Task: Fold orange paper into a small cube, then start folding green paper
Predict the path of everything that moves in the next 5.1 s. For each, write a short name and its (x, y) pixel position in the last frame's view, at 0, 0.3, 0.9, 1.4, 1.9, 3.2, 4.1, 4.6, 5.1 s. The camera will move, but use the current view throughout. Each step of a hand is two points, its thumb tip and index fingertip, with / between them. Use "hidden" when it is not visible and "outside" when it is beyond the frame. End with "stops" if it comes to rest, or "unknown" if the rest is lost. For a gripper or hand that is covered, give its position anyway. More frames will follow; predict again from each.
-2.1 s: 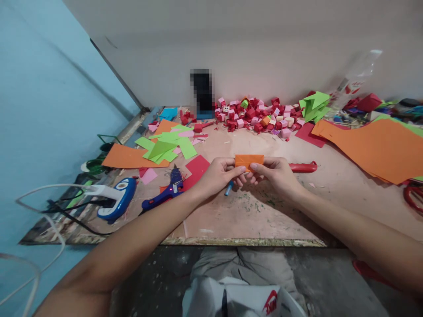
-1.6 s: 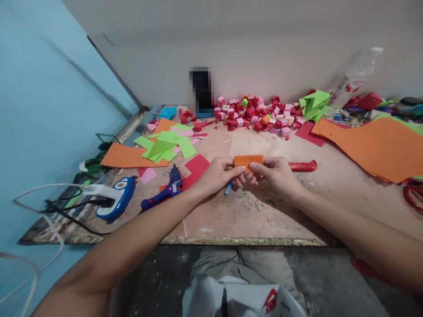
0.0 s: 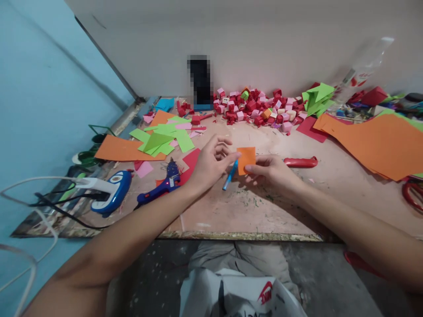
small folded orange paper: (246, 159) (251, 162) (247, 163) (244, 166) (255, 158) (247, 150) (248, 157) (251, 153) (251, 154)
left hand: (241, 155)/(234, 148) (244, 162)/(243, 157) (239, 162)/(244, 159) (237, 155)/(241, 154) (236, 163)/(245, 159) (243, 154)/(238, 156) (241, 157)/(239, 160) (243, 157)/(235, 156) (241, 158)/(236, 155)
right hand: (242, 168)/(242, 171) (243, 168)/(242, 166) (244, 168)/(243, 163) (242, 171)/(238, 164) (251, 154)/(249, 154) (246, 163)/(243, 154) (247, 160)/(246, 161) (251, 156)/(250, 156) (251, 156)/(251, 156)

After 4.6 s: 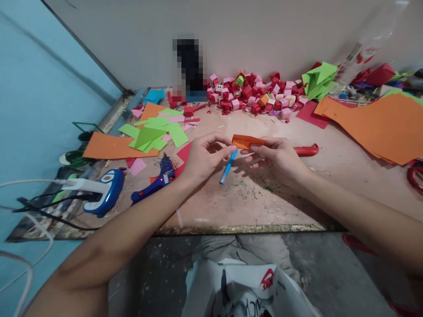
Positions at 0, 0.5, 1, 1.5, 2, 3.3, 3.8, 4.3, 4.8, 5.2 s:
small folded orange paper: (248, 143) (247, 144) (245, 147) (244, 146) (244, 145) (246, 151) (240, 149) (239, 145) (244, 153) (241, 158)
left hand: (239, 148)/(231, 147) (237, 149)/(232, 146) (237, 149)/(229, 144) (239, 147)/(235, 155) (239, 145)/(234, 156) (246, 154)/(240, 164) (241, 153)/(237, 160) (240, 148)/(233, 157) (242, 153)/(234, 163) (239, 148)/(233, 156)
right hand: (247, 146)/(246, 146) (247, 146)/(248, 146) (244, 148)/(245, 149) (242, 151)/(243, 155) (242, 151)/(243, 156) (237, 160)/(242, 169) (237, 158)/(244, 168) (241, 155)/(243, 164) (240, 156)/(241, 159) (240, 160)/(236, 158)

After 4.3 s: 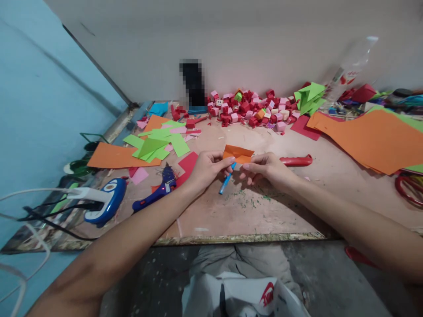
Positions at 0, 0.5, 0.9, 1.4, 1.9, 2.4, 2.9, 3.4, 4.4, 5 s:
small folded orange paper: (238, 156) (243, 163) (240, 167) (245, 168) (246, 164) (242, 162) (238, 166) (240, 167) (240, 168) (246, 159)
left hand: (239, 158)/(232, 167) (241, 163)/(233, 172) (238, 158)/(233, 166) (239, 164)/(228, 167) (242, 169)/(242, 156) (236, 165)/(234, 149) (241, 162)/(237, 164) (242, 163)/(239, 165) (244, 169)/(244, 168) (232, 165)/(244, 157)
right hand: (240, 165)/(242, 173) (239, 166)/(240, 168) (239, 170)/(235, 167) (240, 167)/(239, 169) (242, 166)/(241, 168) (244, 161)/(243, 164) (242, 167)/(240, 169) (239, 168)/(239, 170) (240, 166)/(238, 170) (245, 156)/(245, 158)

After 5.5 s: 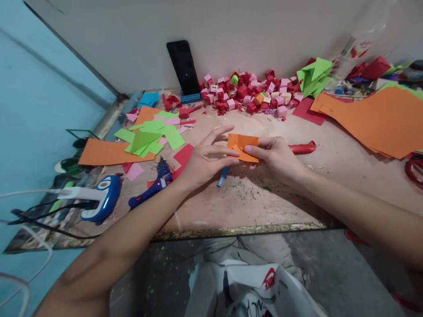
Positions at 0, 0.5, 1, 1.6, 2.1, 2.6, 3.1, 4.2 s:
small folded orange paper: (243, 148) (245, 145) (234, 133) (236, 133) (236, 135) (236, 134) (236, 136) (236, 138)
left hand: (240, 163)/(240, 156) (241, 160)/(239, 152) (233, 146)/(230, 146) (234, 148)/(231, 143) (235, 150)/(232, 140) (234, 145)/(231, 143) (232, 144)/(227, 145) (234, 147)/(224, 147)
right hand: (241, 147)/(240, 152) (243, 144)/(242, 148) (253, 139)/(254, 116) (245, 144)/(246, 141) (247, 143)/(247, 139) (247, 143)/(250, 143) (246, 143)/(249, 143) (246, 144)/(253, 133)

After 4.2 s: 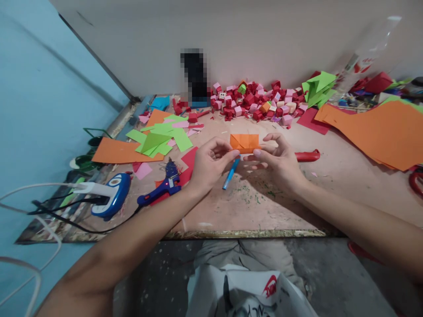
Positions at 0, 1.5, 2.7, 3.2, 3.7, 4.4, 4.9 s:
small folded orange paper: (245, 144) (246, 151) (251, 154) (248, 152) (247, 151) (244, 152) (246, 156)
left hand: (242, 151)/(232, 151) (247, 156)/(243, 163) (247, 161)/(244, 170) (246, 159)/(241, 169) (246, 159)/(242, 164) (245, 161)/(241, 164) (244, 156)/(235, 152)
right hand: (254, 149)/(260, 139) (247, 154)/(249, 164) (242, 162)/(248, 173) (243, 162)/(247, 172) (243, 161)/(243, 169) (244, 158)/(248, 170) (242, 163)/(244, 170)

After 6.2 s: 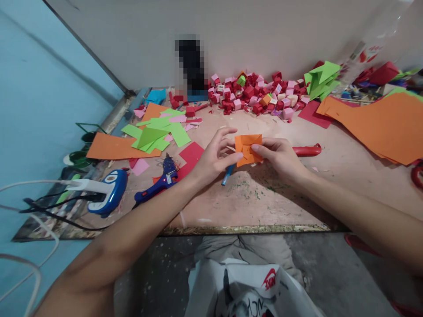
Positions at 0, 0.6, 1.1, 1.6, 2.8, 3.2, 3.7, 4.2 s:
left hand: (244, 155)/(238, 133) (238, 145)/(233, 144) (245, 159)/(239, 151) (243, 149)/(234, 146) (246, 151)/(239, 160) (242, 146)/(239, 154) (243, 153)/(235, 149) (248, 160)/(241, 144)
right hand: (249, 146)/(249, 152) (249, 148)/(246, 151) (250, 146)/(248, 148) (246, 155)/(241, 152) (242, 155)/(245, 167) (246, 150)/(244, 159) (248, 148)/(244, 153) (249, 146)/(255, 157)

